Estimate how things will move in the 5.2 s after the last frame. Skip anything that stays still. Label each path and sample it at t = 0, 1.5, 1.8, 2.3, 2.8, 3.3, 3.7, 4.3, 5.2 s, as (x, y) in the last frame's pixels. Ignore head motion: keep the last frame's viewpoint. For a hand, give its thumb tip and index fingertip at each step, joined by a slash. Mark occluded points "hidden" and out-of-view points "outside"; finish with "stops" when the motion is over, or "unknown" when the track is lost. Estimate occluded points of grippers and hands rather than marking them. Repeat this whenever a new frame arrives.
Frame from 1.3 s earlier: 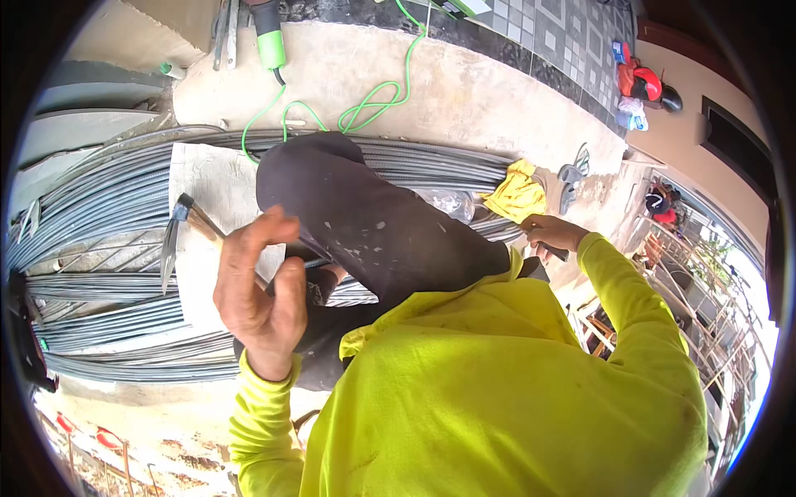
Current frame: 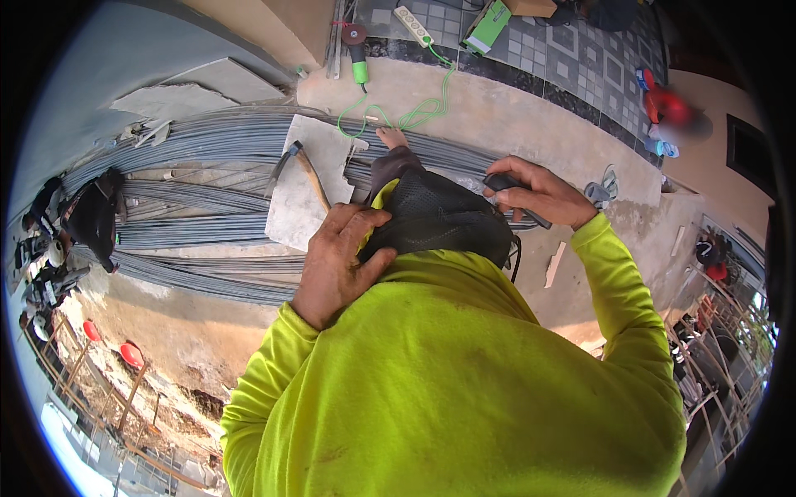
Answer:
left hand: (389, 259)/(390, 216) (478, 235)/(475, 234) (489, 228)/(490, 227) (496, 225)/(489, 223) (495, 206)/(492, 200) (512, 236)/(523, 219) (510, 242)/(506, 239) (407, 247)/(393, 225) (325, 190)/(314, 188)
right hand: (499, 195)/(488, 176) (488, 215)/(487, 206) (496, 177)/(492, 179) (501, 142)/(489, 168) (497, 237)/(506, 212) (531, 242)/(534, 234) (525, 255)/(529, 245) (525, 252)/(508, 196) (364, 50)/(386, 39)

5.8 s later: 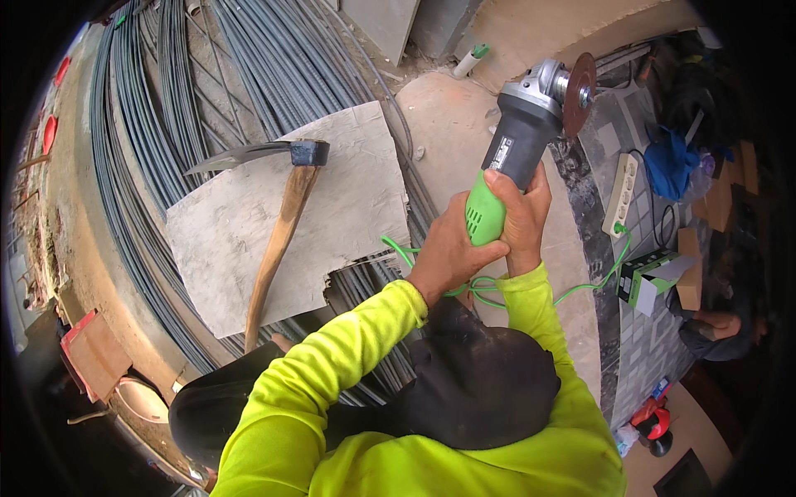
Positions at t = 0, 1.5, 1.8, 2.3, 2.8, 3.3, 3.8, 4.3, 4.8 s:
hoe with wooden handle: (287, 217) (294, 203) (209, 208) (230, 214) (244, 217) (247, 217) (249, 220) (249, 218) (248, 232)
green and grey angle grinder: (517, 147) (344, 181) (280, 225) (249, 220) (270, 194) (279, 197) (278, 202) (279, 200) (275, 227)
left hand: (505, 248)/(476, 198) (268, 293)/(264, 282) (237, 306)/(235, 298) (253, 306)/(249, 297) (255, 310)/(250, 303) (252, 315)/(246, 307) stops
right hand: (493, 168)/(506, 149) (344, 202)/(356, 152) (304, 246)/(306, 195) (280, 231)/(259, 186) (296, 211)/(293, 168) (301, 222)/(304, 176) (294, 225)/(304, 182) (293, 224)/(303, 182) (298, 242)/(304, 200)

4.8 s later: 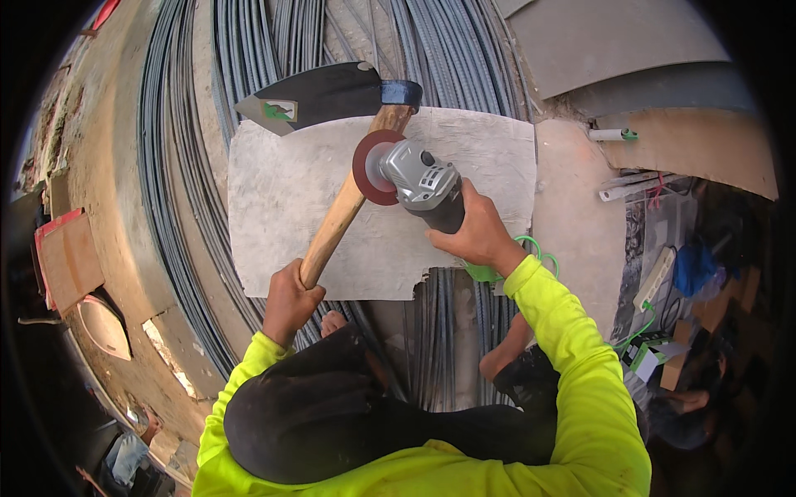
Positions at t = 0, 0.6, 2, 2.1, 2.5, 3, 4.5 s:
hoe with wooden handle: (354, 186) (324, 157) (337, 187) (335, 207) (340, 179) (322, 177) (300, 185)
green and grey angle grinder: (437, 201) (423, 197) (440, 133) (430, 184) (418, 237) (407, 244) (377, 159)
left hand: (319, 289)/(309, 276) (307, 310)/(301, 296) (325, 322)/(319, 314) (326, 323)/(323, 315) (327, 325)/(321, 315) (319, 331)/(315, 321) (310, 331)/(304, 323)
right hand: (434, 224)/(451, 182) (437, 228)/(434, 176) (462, 192)/(461, 136) (460, 224)/(452, 166) (449, 270)/(428, 209) (434, 261)/(411, 202) (377, 211)/(384, 142)

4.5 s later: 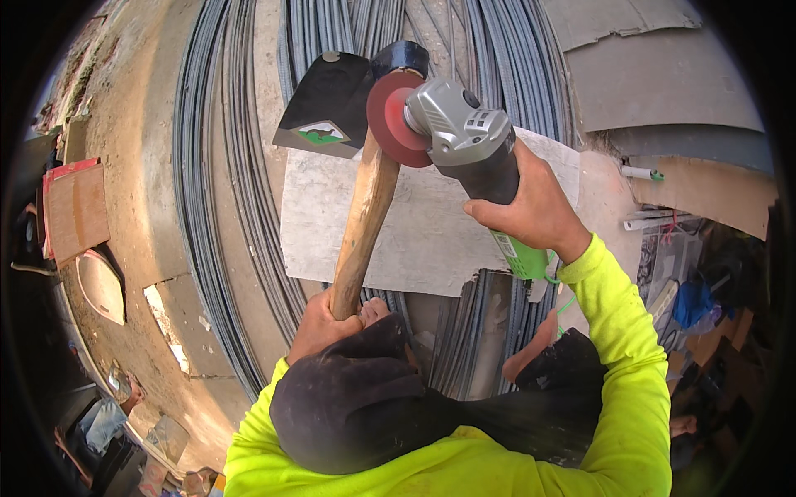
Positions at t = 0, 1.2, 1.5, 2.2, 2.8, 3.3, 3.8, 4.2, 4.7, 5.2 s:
hoe with wooden handle: (378, 168) (357, 173) (354, 169) (347, 159) (359, 178) (364, 163) (406, 178) (444, 198) (445, 210) (442, 216)
green and grey angle grinder: (480, 159) (465, 181) (465, 166) (453, 196) (472, 157) (464, 213) (471, 257) (513, 255) (498, 270) (528, 222)
left hand: (366, 315)/(357, 306) (354, 319)/(351, 310) (352, 320)/(349, 311) (351, 318)/(349, 310) (359, 315)/(355, 308) (364, 313)/(360, 305) (381, 318)/(371, 304) (396, 319)/(383, 299) stops
right hand: (476, 204)/(484, 145) (461, 222)/(472, 166) (458, 209)/(467, 156) (457, 237)/(458, 177) (482, 201)/(484, 146) (491, 239)/(473, 181) (512, 280)/(486, 222) (529, 280)/(531, 234) (507, 292)/(511, 246) (529, 254)/(542, 222)

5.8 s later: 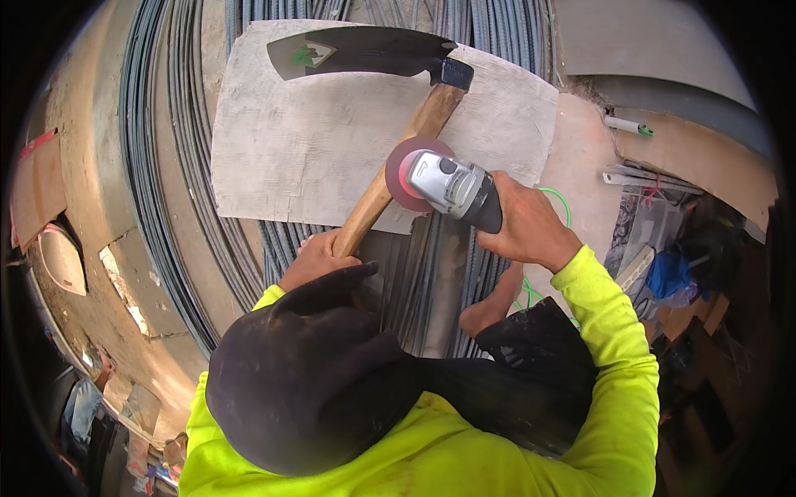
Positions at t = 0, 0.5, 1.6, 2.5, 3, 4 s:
hoe with wooden handle: (407, 142) (390, 141) (384, 134) (394, 138) (398, 134) (395, 130)
green and grey angle grinder: (471, 198) (481, 175) (460, 137) (455, 166) stops
left hand: (358, 264)/(350, 251) (348, 248)/(333, 232) (344, 224)/(327, 214) (354, 242)/(342, 223) (356, 245)/(343, 222) (358, 239)/(344, 216)
right hand: (487, 225)/(494, 182) (484, 215)/(498, 177) (466, 170)/(484, 138) (436, 189)/(468, 167) (434, 188)/(466, 169) (442, 195)/(474, 173)

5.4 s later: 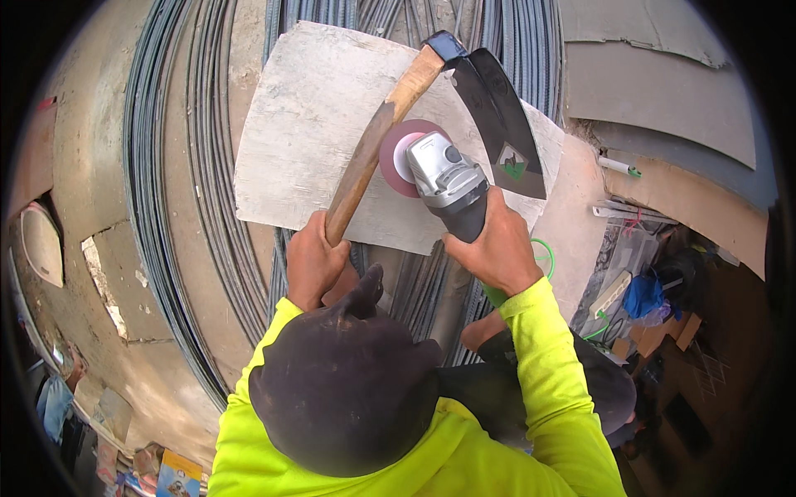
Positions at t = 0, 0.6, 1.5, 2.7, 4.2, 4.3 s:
hoe with wooden handle: (386, 117) (362, 126) (398, 133) (399, 136) (393, 133) (397, 143)
green and grey angle grinder: (458, 199) (432, 137) (429, 92) (423, 85) (431, 144) (434, 117)
left hand: (344, 242)/(332, 223) (359, 245)/(340, 216) (391, 248)/(374, 235) stops
right hand: (454, 234)/(478, 198) (456, 173)/(460, 122) (451, 120)/(463, 77) (447, 114)/(455, 65) (456, 177)/(452, 122) (457, 153)/(464, 102)

